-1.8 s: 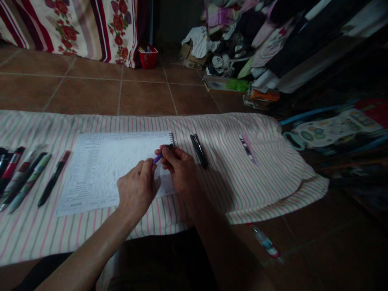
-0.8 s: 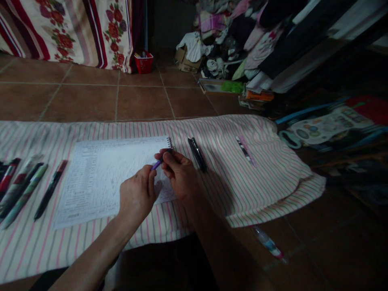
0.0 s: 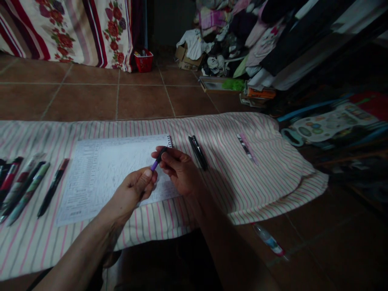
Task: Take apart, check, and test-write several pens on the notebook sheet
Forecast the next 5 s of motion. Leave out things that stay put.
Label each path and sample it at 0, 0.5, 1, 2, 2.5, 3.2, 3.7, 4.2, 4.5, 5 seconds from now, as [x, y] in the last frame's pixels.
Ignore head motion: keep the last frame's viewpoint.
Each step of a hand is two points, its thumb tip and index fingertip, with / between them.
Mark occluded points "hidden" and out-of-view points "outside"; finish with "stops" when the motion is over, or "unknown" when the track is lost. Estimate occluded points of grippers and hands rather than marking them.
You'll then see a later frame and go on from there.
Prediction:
purple pen with black grip: [155, 166] [154, 163] [157, 167] [154, 168] [151, 168] [149, 167] [153, 169] [151, 168] [135, 160] [139, 162]
left hand: [156, 168]/[154, 183] [151, 171]/[151, 176] [158, 171]/[153, 186] [153, 171]/[152, 186] [151, 178]/[148, 184] [149, 175]/[146, 185] [155, 172]/[151, 188] [155, 173]/[150, 187] [140, 163]/[143, 172] [142, 166]/[146, 171]
right hand: [161, 154]/[158, 150] [162, 153]/[160, 150] [165, 154]/[159, 150] [159, 154]/[155, 151] [157, 155]/[155, 154] [155, 155]/[152, 154] [157, 156]/[154, 156] [155, 156]/[153, 155] [166, 146]/[164, 144] [158, 158]/[154, 156]

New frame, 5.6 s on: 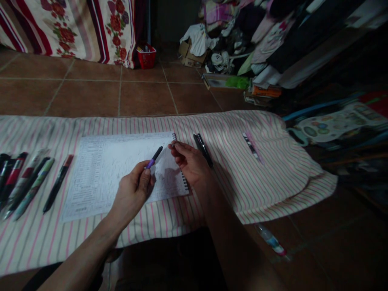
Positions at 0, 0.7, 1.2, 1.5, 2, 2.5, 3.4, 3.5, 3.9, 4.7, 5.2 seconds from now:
purple pen with black grip: [151, 163] [155, 166] [155, 166] [155, 166] [155, 165] [156, 165] [156, 167] [156, 167] [156, 164] [160, 164] [161, 165]
left hand: [153, 171]/[154, 166] [154, 172]/[156, 167] [153, 171]/[156, 168] [153, 171]/[156, 167] [153, 170]/[155, 167] [153, 171]/[155, 167] [154, 171]/[157, 169] [154, 172]/[157, 169] [155, 172]/[156, 162] [161, 169]/[163, 167] [162, 169]/[165, 169]
right hand: [174, 145]/[174, 143] [174, 145]/[173, 143] [172, 147]/[171, 144] [170, 148]/[169, 145] [169, 149]/[167, 146] [169, 150]/[167, 148] [168, 152]/[168, 151] [169, 152]/[169, 152] [169, 150]/[171, 154] [176, 140]/[166, 147] [171, 146]/[165, 147]

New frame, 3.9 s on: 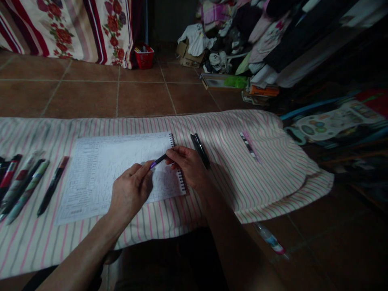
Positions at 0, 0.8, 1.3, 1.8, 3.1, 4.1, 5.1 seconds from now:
left hand: [151, 173]/[153, 162] [157, 169]/[160, 168] [158, 170]/[161, 169] [157, 171]/[160, 170] [161, 171]/[163, 171] [160, 169]/[162, 170] [162, 169]/[165, 174]
right hand: [165, 150]/[167, 155] [172, 140]/[162, 147] [167, 147]/[161, 148] [166, 147]/[164, 150] [166, 147]/[165, 150] [167, 146]/[165, 148] [170, 147]/[166, 147]

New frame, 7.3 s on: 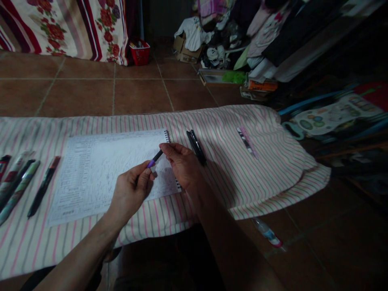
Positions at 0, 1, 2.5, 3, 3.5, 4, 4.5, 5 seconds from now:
left hand: [153, 170]/[155, 166] [153, 167]/[162, 171] [152, 168]/[154, 169] [155, 167]/[156, 172] [152, 169]/[151, 164] [157, 166]/[160, 173] stops

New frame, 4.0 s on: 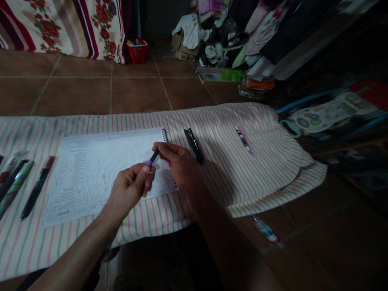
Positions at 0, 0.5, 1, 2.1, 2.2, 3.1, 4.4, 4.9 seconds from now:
purple pen with black grip: [149, 164] [148, 163] [148, 164] [150, 163] [149, 163] [161, 156] [164, 165] [162, 165]
left hand: [154, 165]/[157, 172] [153, 168]/[153, 169] [153, 165]/[155, 171] [155, 167]/[155, 173] [154, 167]/[154, 173] [148, 169]/[158, 157] [168, 195]/[171, 180] [159, 192]/[170, 164]
right hand: [159, 144]/[154, 145] [157, 145]/[156, 147] [160, 144]/[156, 144] [161, 144]/[157, 144] [160, 144]/[156, 144] [177, 136]/[176, 137] [166, 141]/[161, 142] [167, 139]/[163, 139]

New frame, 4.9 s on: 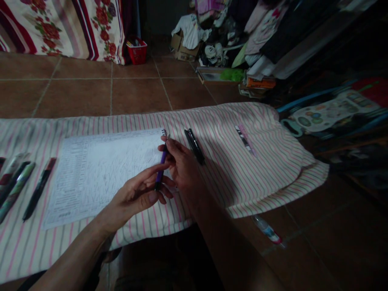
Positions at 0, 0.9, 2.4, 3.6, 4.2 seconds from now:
purple pen with black grip: [162, 166] [162, 140] [162, 129] [167, 128] [160, 130]
left hand: [159, 193]/[170, 165] [136, 172]/[137, 145] [145, 165]/[146, 150] stops
right hand: [167, 139]/[163, 140] [150, 133]/[150, 127] [144, 127]/[144, 130] [147, 125]/[148, 127] [140, 128]/[142, 129]

